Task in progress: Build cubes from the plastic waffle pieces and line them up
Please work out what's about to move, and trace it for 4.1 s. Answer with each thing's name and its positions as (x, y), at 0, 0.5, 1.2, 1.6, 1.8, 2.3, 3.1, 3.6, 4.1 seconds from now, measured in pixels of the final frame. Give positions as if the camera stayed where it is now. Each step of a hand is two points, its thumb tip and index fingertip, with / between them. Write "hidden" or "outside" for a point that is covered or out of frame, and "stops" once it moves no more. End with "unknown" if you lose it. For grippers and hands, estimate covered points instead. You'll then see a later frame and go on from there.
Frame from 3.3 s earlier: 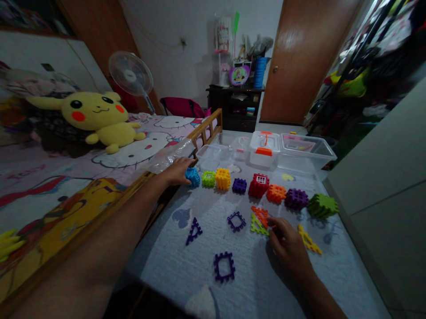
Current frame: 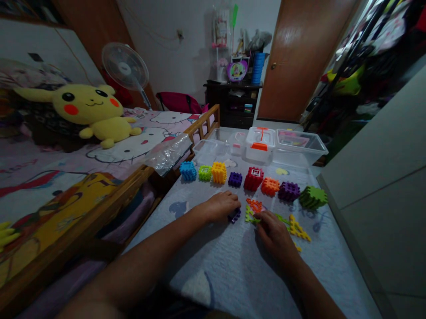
purple square waffle piece: (233, 214) (235, 215) (240, 180) (240, 175) (239, 176) (236, 175) stops
purple square waffle piece: (234, 216) (235, 217) (240, 182) (240, 178) (239, 178) (236, 177) stops
purple triangle waffle piece: (192, 219) (192, 219) (192, 219) (192, 219) (192, 219) (192, 219) (199, 216) (218, 229) (219, 208)
left hand: (227, 217)/(238, 213) (229, 215)/(237, 214) (238, 187)/(238, 177) (236, 181)/(239, 173) (235, 182)/(237, 175) (237, 179)/(242, 169) (193, 225)/(200, 218) (214, 221)/(217, 215) (212, 215)/(218, 218)

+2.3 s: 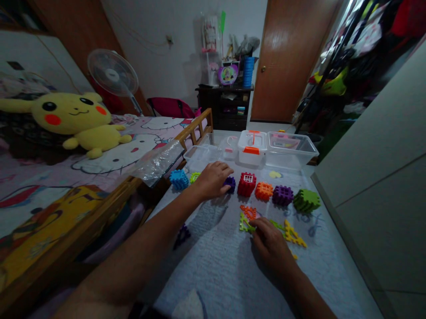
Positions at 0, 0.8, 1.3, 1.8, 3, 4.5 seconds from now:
purple triangle waffle piece: (182, 237) (190, 229) (210, 243) (211, 219) (210, 225) (227, 180)
left hand: (229, 186)/(234, 175) (184, 238)/(193, 230) (207, 233)/(210, 226) (204, 226)/(211, 230) (202, 236)/(203, 238) (243, 224)/(245, 219)
right hand: (256, 233)/(248, 227) (256, 233)/(248, 230) (256, 233)/(248, 230) (255, 233)/(248, 229) (256, 234)/(248, 230) (274, 220)/(269, 215)

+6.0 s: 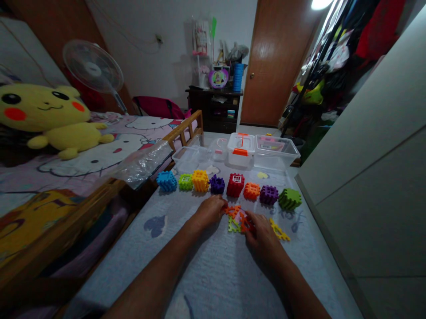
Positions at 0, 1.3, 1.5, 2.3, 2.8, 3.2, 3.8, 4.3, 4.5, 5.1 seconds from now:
orange triangle waffle piece: (232, 212) (230, 234) (230, 231) (249, 211) (251, 212) (251, 213) (255, 199) (254, 186) stops
orange triangle waffle piece: (244, 222) (234, 234) (233, 230) (252, 209) (252, 211) (253, 212) (257, 199) (255, 187) (255, 187) (252, 189)
left hand: (225, 210)/(227, 211) (225, 234)/(226, 233) (224, 233)/(226, 231) (243, 219)/(247, 216) (248, 221)/(247, 215) (248, 219)/(249, 223) (254, 203)/(251, 211) (257, 190)/(255, 198) (256, 191)/(255, 196) (248, 197)/(252, 200)
right hand: (249, 228)/(244, 213) (252, 233)/(240, 215) (259, 227)/(250, 210) (254, 214)/(253, 215) (254, 215)/(256, 218) (254, 215)/(255, 219) (266, 210)/(265, 209) (263, 214)/(263, 210) (262, 214)/(263, 210) (270, 212)/(270, 207)

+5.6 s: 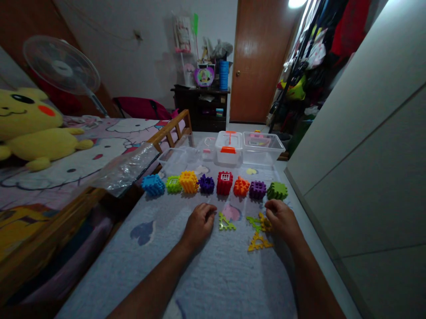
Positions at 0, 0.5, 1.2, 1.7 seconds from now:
yellow triangle waffle piece: (258, 243) (258, 243) (221, 244) (224, 244)
yellow triangle waffle piece: (264, 222) (255, 226) (247, 242) (241, 254)
left hand: (213, 215)/(218, 212) (213, 214)/(218, 213) (214, 213)/(219, 212) (223, 246)/(227, 233)
right hand: (268, 211)/(264, 210) (260, 221)/(259, 222) (240, 227)/(235, 224) (262, 244)/(257, 240)

